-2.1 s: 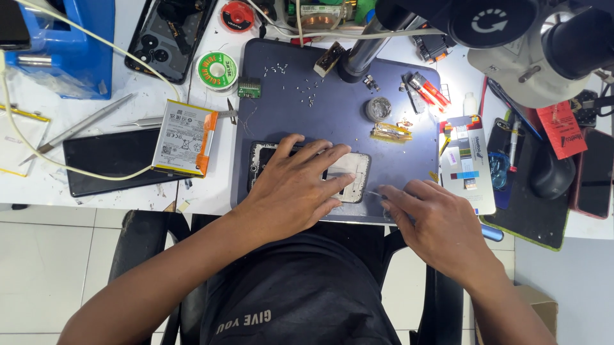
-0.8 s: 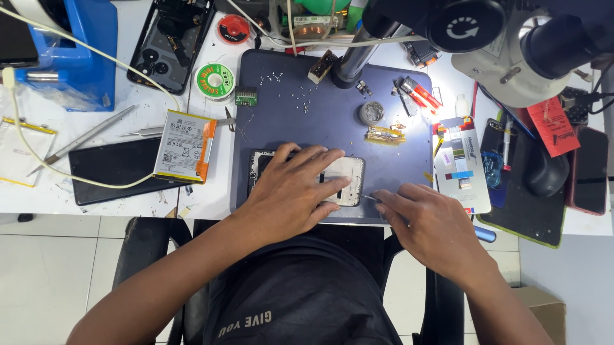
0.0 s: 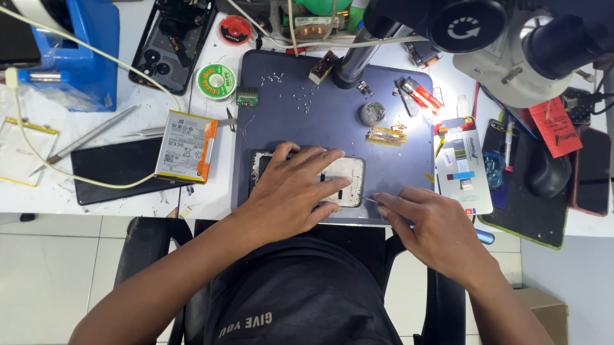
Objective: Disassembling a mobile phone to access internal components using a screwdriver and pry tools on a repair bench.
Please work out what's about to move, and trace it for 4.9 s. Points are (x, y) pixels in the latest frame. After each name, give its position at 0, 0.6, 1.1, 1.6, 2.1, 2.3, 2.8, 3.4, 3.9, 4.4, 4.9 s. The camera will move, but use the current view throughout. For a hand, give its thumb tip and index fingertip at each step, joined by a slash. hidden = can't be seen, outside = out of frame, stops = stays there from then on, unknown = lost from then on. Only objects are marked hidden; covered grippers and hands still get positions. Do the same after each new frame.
right hand: (384, 206)/(377, 201) (383, 209)/(376, 199) (382, 206)/(378, 197) (384, 213)/(387, 204) (397, 218)/(420, 222) stops

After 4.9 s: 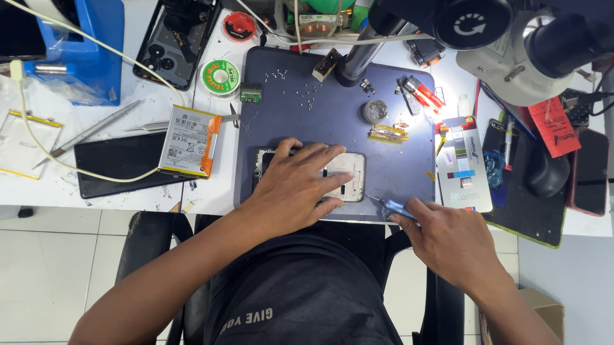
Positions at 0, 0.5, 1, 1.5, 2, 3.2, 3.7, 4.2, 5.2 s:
blue pen-shaped rotary tool: (428, 220) (419, 223) (361, 243) (301, 243) (275, 236) (311, 229) (317, 239) (325, 256) (318, 235)
left hand: (339, 203)/(346, 180) (341, 200)/(347, 176) (379, 201)/(390, 200) (355, 244)/(330, 257) (314, 233)/(310, 239) (357, 229)/(344, 239) (354, 239)/(331, 252) (362, 252)/(328, 263) (356, 229)/(361, 222)
right hand: (396, 218)/(418, 219) (402, 218)/(426, 241) (350, 234)/(345, 224) (373, 247)/(374, 251) (474, 195)/(472, 225) (417, 154)/(417, 146) (362, 234)/(358, 234) (382, 246)/(388, 256) (370, 221)/(357, 221)

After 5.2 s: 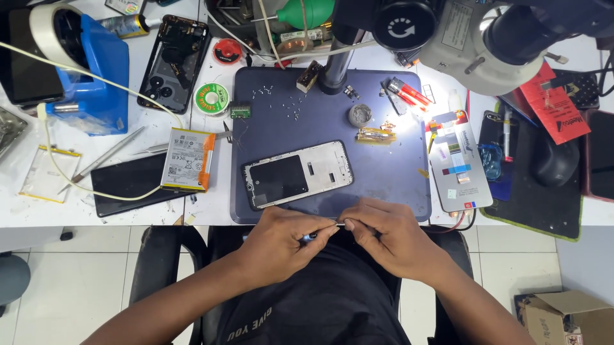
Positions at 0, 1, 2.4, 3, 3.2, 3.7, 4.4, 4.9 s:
white and black phone frame: (298, 175) (298, 175) (298, 175) (298, 175) (298, 175) (298, 175) (304, 171) (297, 201)
blue pen-shaped rotary tool: (299, 239) (291, 242) (313, 233) (314, 239) (314, 243) (353, 213) (406, 173) (385, 164)
left hand: (336, 231)/(341, 224) (332, 239)/(331, 244) (346, 228)/(346, 232) (340, 233)/(342, 189) (335, 239)/(340, 189) (334, 247)/(343, 186) (318, 194)/(316, 147) (311, 188)/(294, 166)
right hand: (350, 223)/(340, 224) (340, 234)/(335, 234) (358, 215)/(355, 214) (336, 228)/(332, 226) (329, 233)/(327, 232) (325, 243)/(324, 241) (397, 204)/(394, 186) (387, 212)/(378, 161)

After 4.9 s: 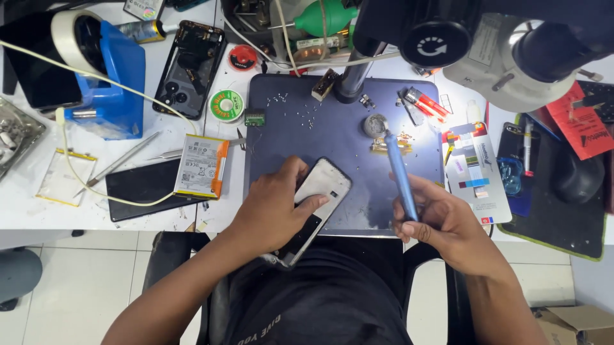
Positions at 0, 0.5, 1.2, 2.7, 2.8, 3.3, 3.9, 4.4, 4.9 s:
white and black phone frame: (309, 213) (314, 247) (318, 259) (315, 259) stops
blue pen-shaped rotary tool: (400, 178) (394, 187) (385, 226) (378, 223) (377, 223) (379, 224) (390, 217) stops
left hand: (323, 200)/(306, 176) (327, 215)/(319, 191) (325, 222)/(326, 210) (326, 223)/(326, 210) (325, 222)/(325, 209) (325, 223)/(324, 210) (326, 222)/(326, 209) (322, 218)/(321, 204) (322, 219)/(320, 204)
right hand: (401, 228)/(393, 174) (398, 231)/(384, 195) (373, 230)/(356, 200) (360, 228)/(344, 198) (360, 228)/(344, 198) (364, 229)/(348, 198) (376, 223)/(380, 227) (373, 226)/(380, 218) (362, 219)/(348, 195)

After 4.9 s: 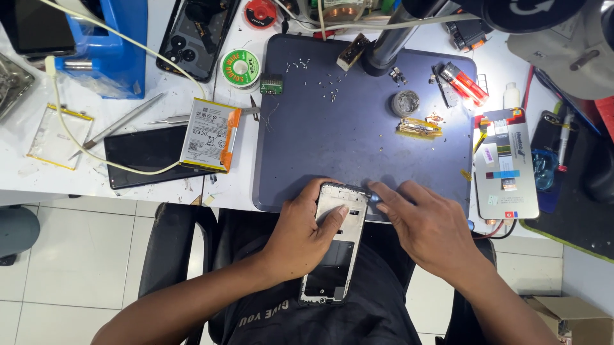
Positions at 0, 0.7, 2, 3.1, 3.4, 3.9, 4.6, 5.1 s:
white and black phone frame: (334, 243) (336, 245) (336, 245) (337, 193) (333, 201) (361, 191) stops
blue pen-shaped rotary tool: (418, 211) (415, 209) (409, 208) (557, 108) (573, 118) stops
long metal scraping tool: (178, 120) (178, 120) (178, 120) (178, 120) (178, 120) (179, 115) (179, 108) (142, 97)
left hand: (345, 207)/(343, 190) (345, 207)/(343, 190) (345, 208)/(344, 193) (367, 180)/(368, 149) (376, 166)/(362, 138) (164, 119)/(170, 120) (144, 115)/(150, 112) (42, 97)/(89, 98)
right hand: (385, 209)/(372, 181) (377, 206)/(370, 180) (374, 207)/(366, 182) (586, 129)/(592, 101) (489, 163)/(496, 153) (447, 205)/(448, 192) (444, 209)/(444, 196) (440, 212)/(437, 198)

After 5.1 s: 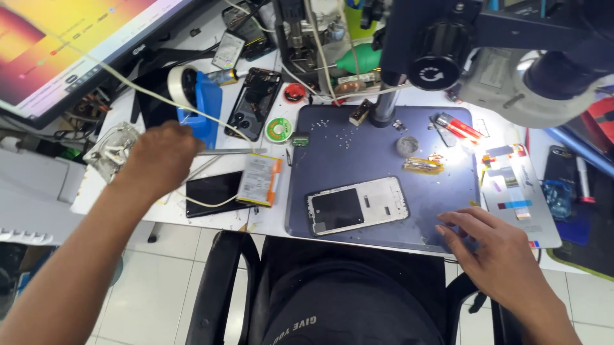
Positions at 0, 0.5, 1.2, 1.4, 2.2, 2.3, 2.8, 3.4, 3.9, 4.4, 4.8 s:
white and black phone frame: (357, 206) (357, 206) (367, 211) stops
long metal scraping tool: (219, 151) (364, 241) (456, 257) (442, 254) (430, 246) (427, 247) (420, 231) (411, 221) (416, 223) (417, 217) (482, 186)
left hand: (165, 152)/(189, 152) (332, 246)/(344, 238) (390, 231)/(379, 197) (388, 226)/(377, 197) stops
right hand: (445, 234)/(442, 222) (366, 275)/(366, 216) (409, 218)/(416, 219) (404, 213)/(409, 213) (396, 208)/(399, 210) (393, 204)/(396, 206) (388, 201)/(392, 203) (389, 201)/(390, 203) (384, 191)/(386, 194) (379, 183)/(381, 185) (438, 203)/(442, 215)

